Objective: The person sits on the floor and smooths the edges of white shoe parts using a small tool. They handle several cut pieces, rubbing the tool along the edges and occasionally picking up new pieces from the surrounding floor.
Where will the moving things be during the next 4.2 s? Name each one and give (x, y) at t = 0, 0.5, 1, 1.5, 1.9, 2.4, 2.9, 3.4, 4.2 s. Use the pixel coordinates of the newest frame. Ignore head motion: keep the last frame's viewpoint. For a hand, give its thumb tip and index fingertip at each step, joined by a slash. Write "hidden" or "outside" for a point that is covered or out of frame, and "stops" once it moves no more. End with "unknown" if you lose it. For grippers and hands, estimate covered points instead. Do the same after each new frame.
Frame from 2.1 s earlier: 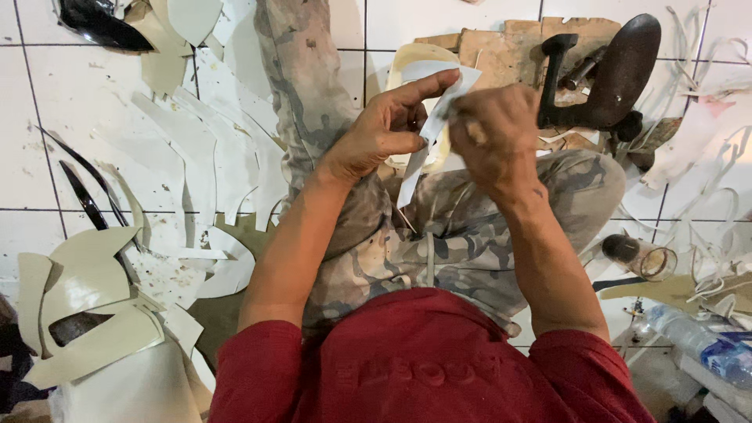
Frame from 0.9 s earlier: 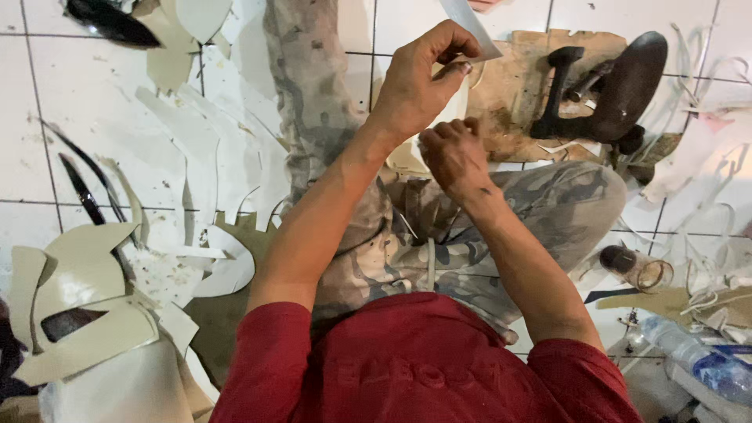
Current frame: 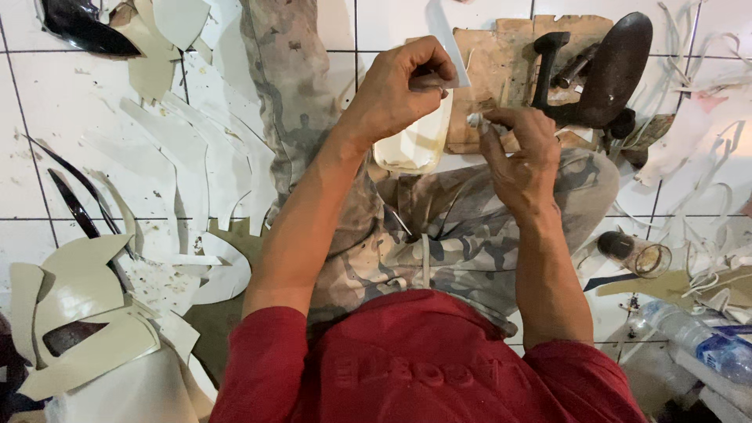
small white-tipped tool: (478, 121) (478, 99) (471, 98) (465, 105) (464, 93) (434, 116) (452, 113) (473, 110) (457, 110)
angled white shoe strip: (451, 56) (450, 66) (451, 77) (437, 72) (441, 71) (432, 59) (447, 59) (449, 72) (452, 84)
left hand: (432, 92)/(447, 83) (432, 100)/(457, 82) (430, 102)/(460, 77) (420, 88)/(439, 69) (423, 89)/(444, 69) (422, 76)/(435, 62) (431, 95)/(450, 73) (430, 102)/(460, 59) (430, 112)/(464, 68)
right hand: (485, 128)/(488, 118) (488, 107)/(488, 101) (482, 103)/(479, 95) (473, 112)/(476, 103) (471, 103)/(471, 93) (443, 119)/(437, 116) (432, 135)/(426, 145) (478, 117)/(481, 111) (463, 116)/(466, 111)

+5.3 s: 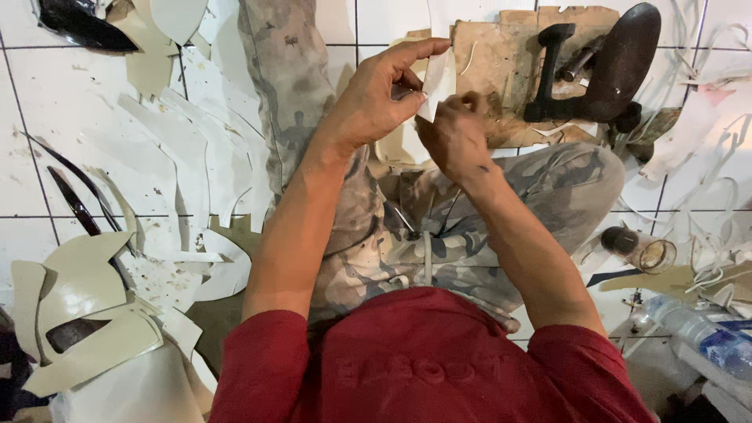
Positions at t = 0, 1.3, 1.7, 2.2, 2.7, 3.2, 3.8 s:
small white-tipped tool: hidden (439, 120) (459, 97) (454, 109) (472, 85) (459, 107) (491, 64)
angled white shoe strip: (439, 73) (454, 81) (457, 76) (451, 87) (458, 94) (445, 109) (445, 117)
left hand: (421, 95)/(447, 46) (409, 126)/(465, 64) (438, 101)/(464, 70) (430, 112)/(464, 60) (432, 128)/(474, 66) (435, 120)/(476, 67) (437, 128)/(479, 58)
right hand: (426, 123)/(431, 129) (451, 114)/(451, 114) (467, 96)/(469, 92) (464, 110)/(466, 104) (478, 101)/(478, 93) (464, 105)/(467, 101) (507, 70)/(506, 69)

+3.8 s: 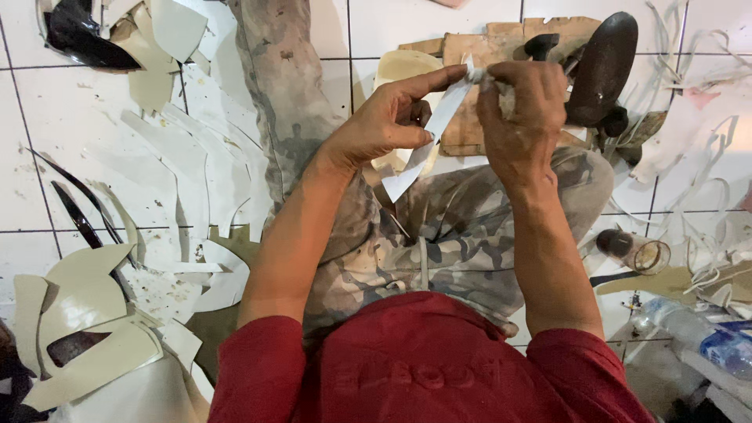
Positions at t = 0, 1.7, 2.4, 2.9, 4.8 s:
small white-tipped tool: (477, 74) (498, 123) (496, 126) (497, 124) (487, 116)
angled white shoe strip: (436, 126) (47, 284) (59, 376) (245, 323) hidden
left hand: (428, 136)/(466, 69) outside (43, 370)/(11, 385) (239, 332)/(236, 312) unknown
right hand: (493, 80)/(491, 79) (509, 126)/(512, 121) (509, 131)/(507, 125) (509, 128)/(509, 126) (495, 120)/(498, 113)

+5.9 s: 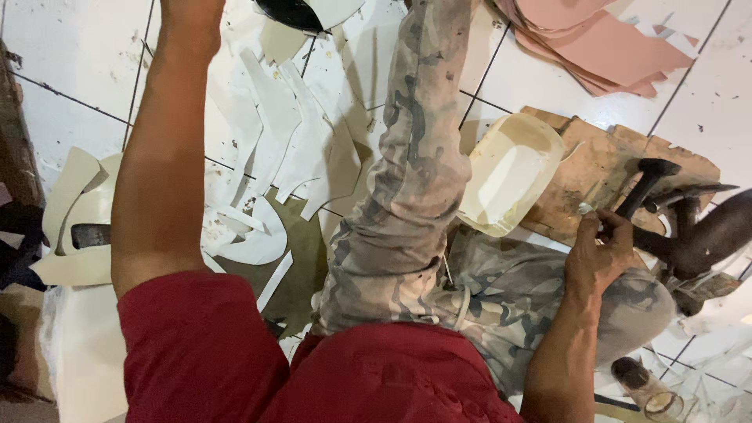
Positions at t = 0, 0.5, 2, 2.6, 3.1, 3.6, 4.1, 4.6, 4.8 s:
small white-tipped tool: (586, 210) (591, 220) (534, 294) (606, 322) (607, 287) (603, 288) (592, 296) stops
V-shaped white shoe strip: hidden hidden (469, 289) (541, 348) (542, 303) (537, 299) (529, 304) stops
long curved white shoe strip: hidden hidden hidden hidden hidden hidden (330, 119) (415, 232) (422, 219)
right hand: (594, 218)/(599, 213) (599, 226)/(602, 222) (546, 299)/(554, 289) (608, 324)/(607, 314) (613, 292)/(607, 281) (609, 292)/(604, 283) (599, 301)/(596, 292) stops

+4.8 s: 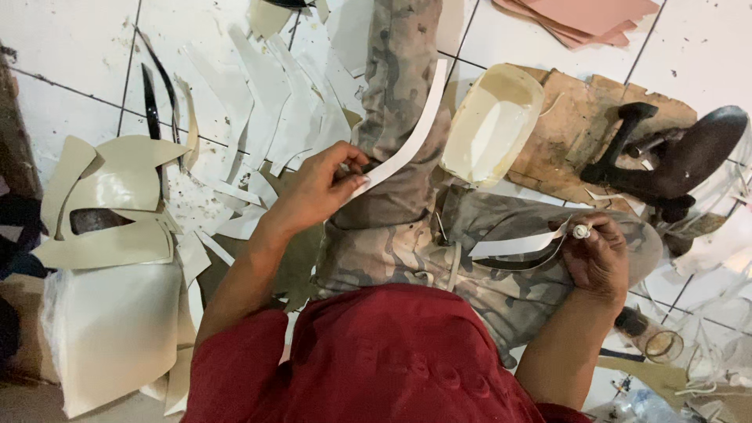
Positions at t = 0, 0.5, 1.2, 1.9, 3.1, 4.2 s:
small white-tipped tool: (582, 231) (628, 203) (622, 113) hidden (536, 147) (511, 158)
V-shaped white shoe strip: (521, 246) (533, 206) (517, 60) (527, 57) (527, 95) (528, 114)
long curved white shoe strip: (411, 146) (345, 186) stops
left hand: (362, 182)/(364, 166) (331, 168)/(334, 148) (482, 166)/(492, 144) (499, 115)/(517, 96) (497, 137)/(524, 108) (483, 154)/(521, 120)
right hand: (586, 234)/(586, 227) (637, 209)/(631, 205) (622, 127)/(629, 118) (494, 150)/(490, 156) (550, 152)/(541, 151) (516, 161)/(521, 152)

